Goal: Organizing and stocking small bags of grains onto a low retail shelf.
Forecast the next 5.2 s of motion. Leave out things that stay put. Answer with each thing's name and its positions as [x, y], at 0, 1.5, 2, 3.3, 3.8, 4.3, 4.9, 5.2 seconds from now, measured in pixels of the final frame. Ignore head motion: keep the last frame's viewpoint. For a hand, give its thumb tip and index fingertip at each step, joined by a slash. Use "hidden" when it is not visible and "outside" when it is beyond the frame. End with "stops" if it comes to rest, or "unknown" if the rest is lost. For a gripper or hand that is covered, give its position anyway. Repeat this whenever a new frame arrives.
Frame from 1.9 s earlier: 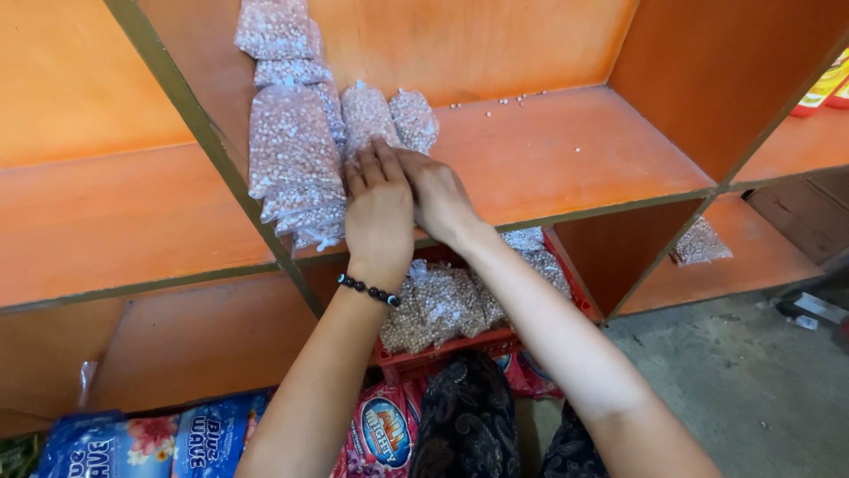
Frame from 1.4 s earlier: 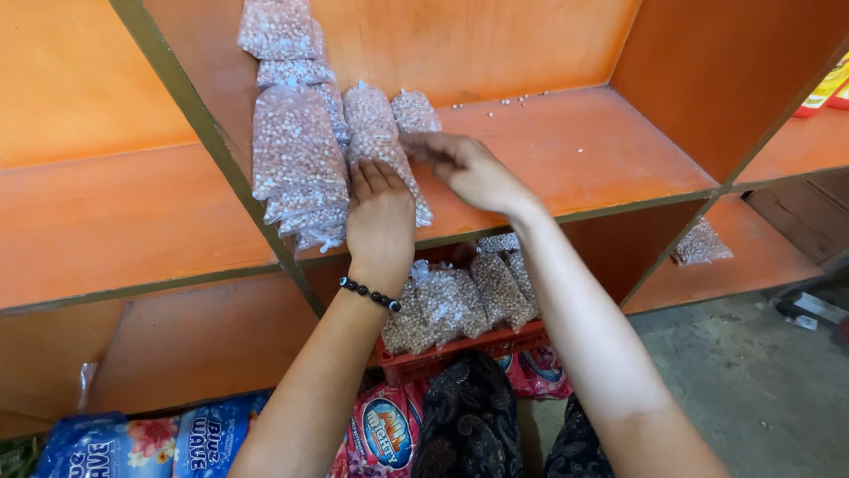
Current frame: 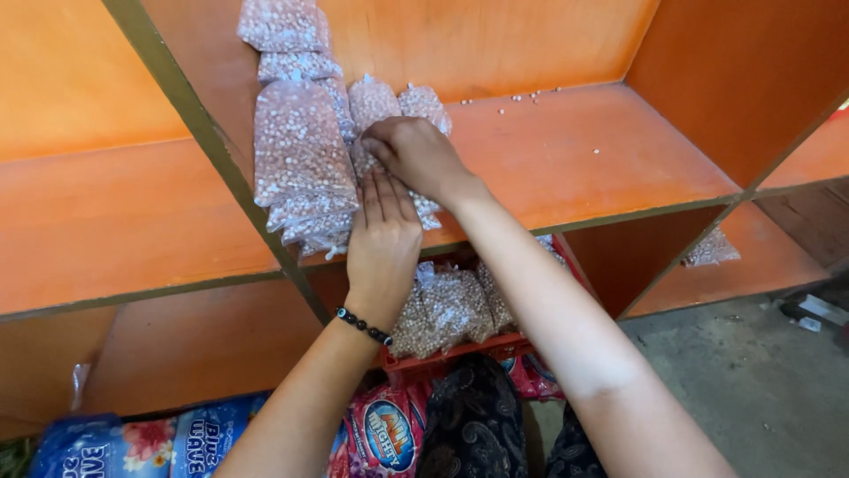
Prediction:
small clear bag of chickpeas: [496, 300] [496, 300] [496, 300] [522, 300] [531, 327] [555, 328] [530, 255] [518, 222]
left hand: [400, 215]/[384, 176] [402, 220]/[388, 177] [425, 243]/[431, 215] [505, 332]/[497, 328] [507, 324]/[518, 328] [518, 322]/[526, 303] [495, 251]/[491, 221] [491, 236]/[474, 201]
right hand: [370, 142]/[367, 134] [423, 207]/[412, 179] [483, 299]/[478, 289] [542, 325]/[529, 303] [549, 357]/[534, 335] [566, 384]/[538, 329] [541, 304]/[517, 249] [526, 266]/[510, 211]

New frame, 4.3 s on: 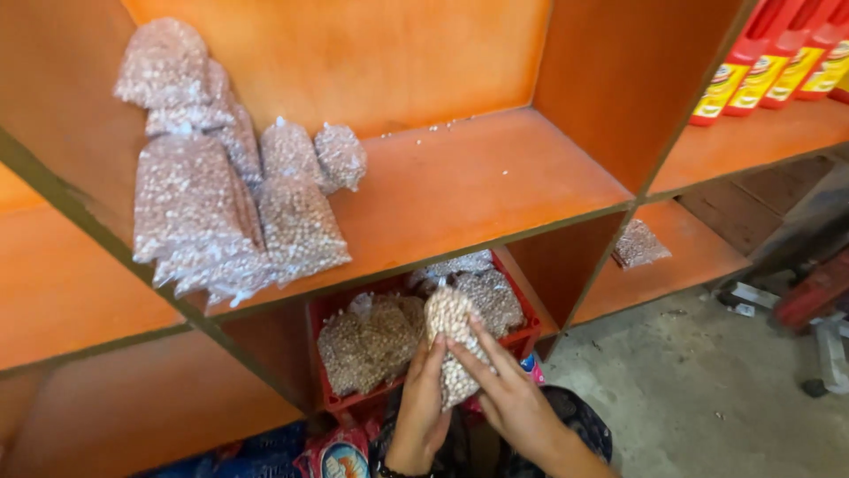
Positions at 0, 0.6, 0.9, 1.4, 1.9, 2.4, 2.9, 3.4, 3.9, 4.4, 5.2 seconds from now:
small clear bag of chickpeas: [455, 343] [399, 276] [390, 246] [272, 285] [275, 253] [361, 223] [356, 216] [354, 217] [347, 217] [350, 218] [365, 221]
left hand: [438, 340]/[448, 320] [394, 274]/[394, 244] [391, 260]/[378, 227] [277, 372]/[267, 335] [291, 307]/[284, 273] [377, 260]/[369, 230] [365, 252]/[356, 225] [362, 260]/[361, 226] [362, 263]/[355, 230] [359, 261]/[354, 229] [372, 265]/[363, 229]
right hand: [486, 396]/[450, 345] [445, 320]/[407, 271] [430, 284]/[404, 234] [329, 314]/[296, 287] [336, 285]/[315, 265] [396, 251]/[384, 227] [394, 248]/[370, 217] [371, 213]/[346, 186] [357, 206]/[332, 181] [359, 211]/[334, 188] [445, 276]/[426, 255]

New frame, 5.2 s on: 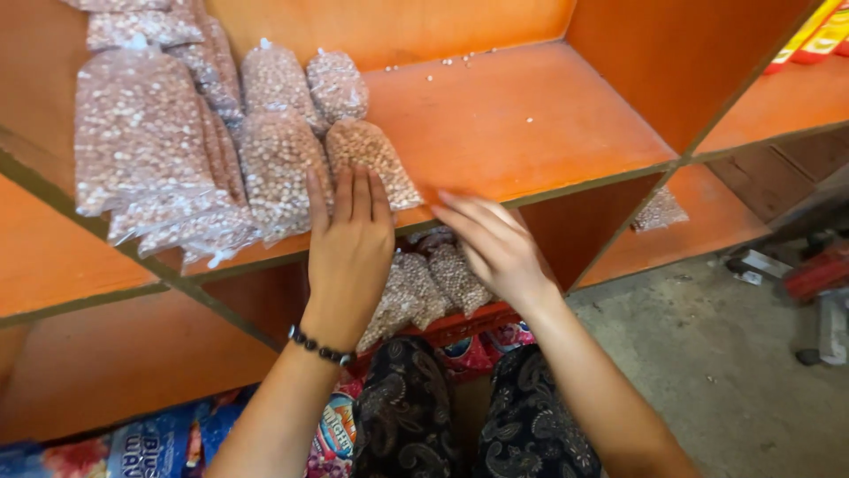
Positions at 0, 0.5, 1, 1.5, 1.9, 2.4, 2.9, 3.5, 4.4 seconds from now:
small clear bag of chickpeas: [459, 276] [459, 276] [504, 257] [513, 263] [519, 287] [521, 296] [509, 306] [471, 282] [344, 81]
left hand: [378, 214]/[369, 172] [507, 326]/[502, 309] [496, 313]/[490, 270] [492, 302]/[500, 276] [489, 297]/[503, 262] [489, 295]/[505, 265] [473, 309]/[488, 276] [432, 306]/[453, 231] [317, 94]/[332, 41]
right hand: [462, 232]/[442, 207] [515, 292]/[506, 268] [510, 284]/[509, 268] [513, 313]/[512, 262] [524, 311]/[517, 271] [529, 313]/[521, 277] [527, 331]/[504, 287] [492, 292]/[473, 241] [377, 110]/[339, 49]

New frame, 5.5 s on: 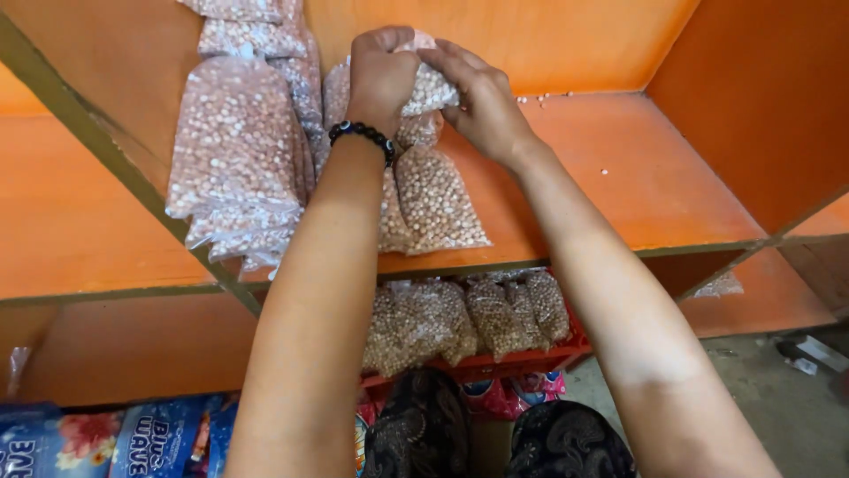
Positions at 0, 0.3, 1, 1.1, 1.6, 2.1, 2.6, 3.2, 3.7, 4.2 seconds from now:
small clear bag of chickpeas: [424, 80] [421, 81] [415, 97] [416, 100] [418, 98] [422, 97] [422, 94] [373, 100] [371, 106] [375, 112]
left hand: [409, 56]/[415, 30] [410, 65]/[414, 35] [406, 79]/[400, 43] [403, 85]/[399, 45] [405, 87]/[407, 57] [410, 74]/[412, 62] [400, 56]/[386, 53] [365, 47]/[357, 44] [414, 20]/[373, 47] [416, 15]/[375, 43]
right hand: [446, 112]/[423, 49] [452, 106]/[420, 49] [444, 128]/[413, 64] [446, 130]/[418, 53] [441, 134]/[420, 73] [439, 122]/[428, 84] [430, 106]/[418, 72] [373, 113]/[358, 70] [383, 130]/[363, 83] [392, 125]/[378, 93]

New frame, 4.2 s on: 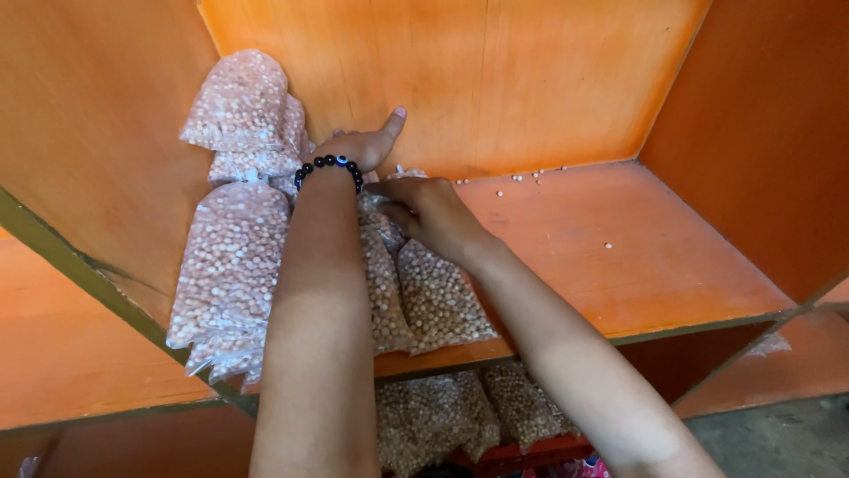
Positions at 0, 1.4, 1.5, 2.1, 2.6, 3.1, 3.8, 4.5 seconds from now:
open-topped clear bag of chickpeas: [432, 412] [432, 412] [432, 412] [432, 419] [435, 408] [442, 404] [467, 400] [514, 384]
left hand: [404, 114]/[371, 135] [510, 174]/[489, 136] [524, 223]/[518, 181] [417, 405]/[407, 379] [418, 372]/[409, 361] [425, 370]/[419, 358] [447, 373]/[451, 354] [508, 361]/[499, 353]
right hand: [386, 210]/[372, 183] [596, 256]/[591, 244] [580, 301]/[573, 285] [449, 412]/[453, 368] [446, 408]/[456, 373] [459, 397]/[460, 378] [475, 371]/[469, 362] [523, 346]/[521, 339]

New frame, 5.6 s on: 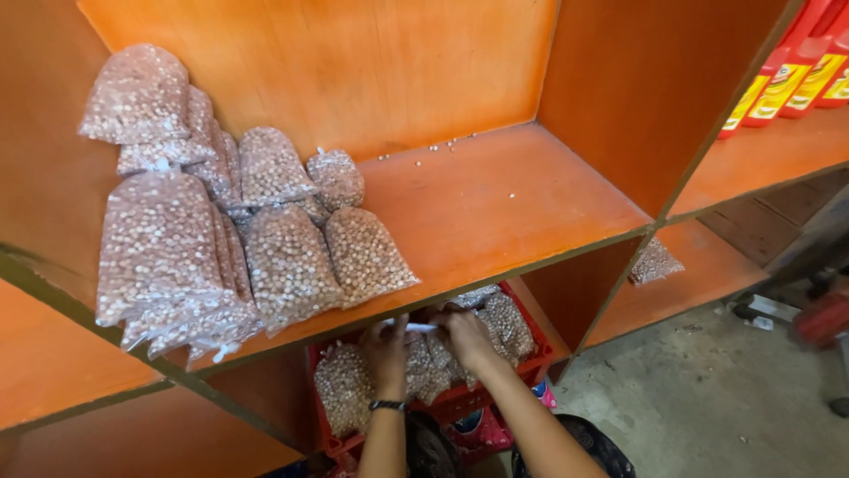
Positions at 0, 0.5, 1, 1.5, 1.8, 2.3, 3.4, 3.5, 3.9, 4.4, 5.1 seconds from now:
open-topped clear bag of chickpeas: [424, 356] [400, 377] [404, 369] [424, 349] [440, 333] stops
bunch of loose chickpeas: [440, 146] [440, 146] [440, 146] [445, 142] hidden hidden hidden hidden [463, 128] [482, 135] [471, 144]
left hand: [402, 319]/[401, 322] [354, 352]/[353, 349] [373, 357]/[345, 343] [437, 266]/[442, 236] [447, 126]/[448, 132] [425, 153]/[425, 159] [434, 144]/[433, 148] [434, 146]/[434, 149] [450, 128]/[443, 130] [465, 130]/[464, 127] [386, 144]/[386, 147]
right hand: [441, 330]/[432, 318] [426, 351]/[407, 339] [493, 158]/[491, 153] [466, 144]/[452, 138] [456, 141]/[456, 140] [454, 147]/[444, 142] [462, 145]/[457, 144] [463, 145]/[456, 144] [466, 125]/[458, 127] [475, 125]/[468, 130] [458, 142]/[451, 138]

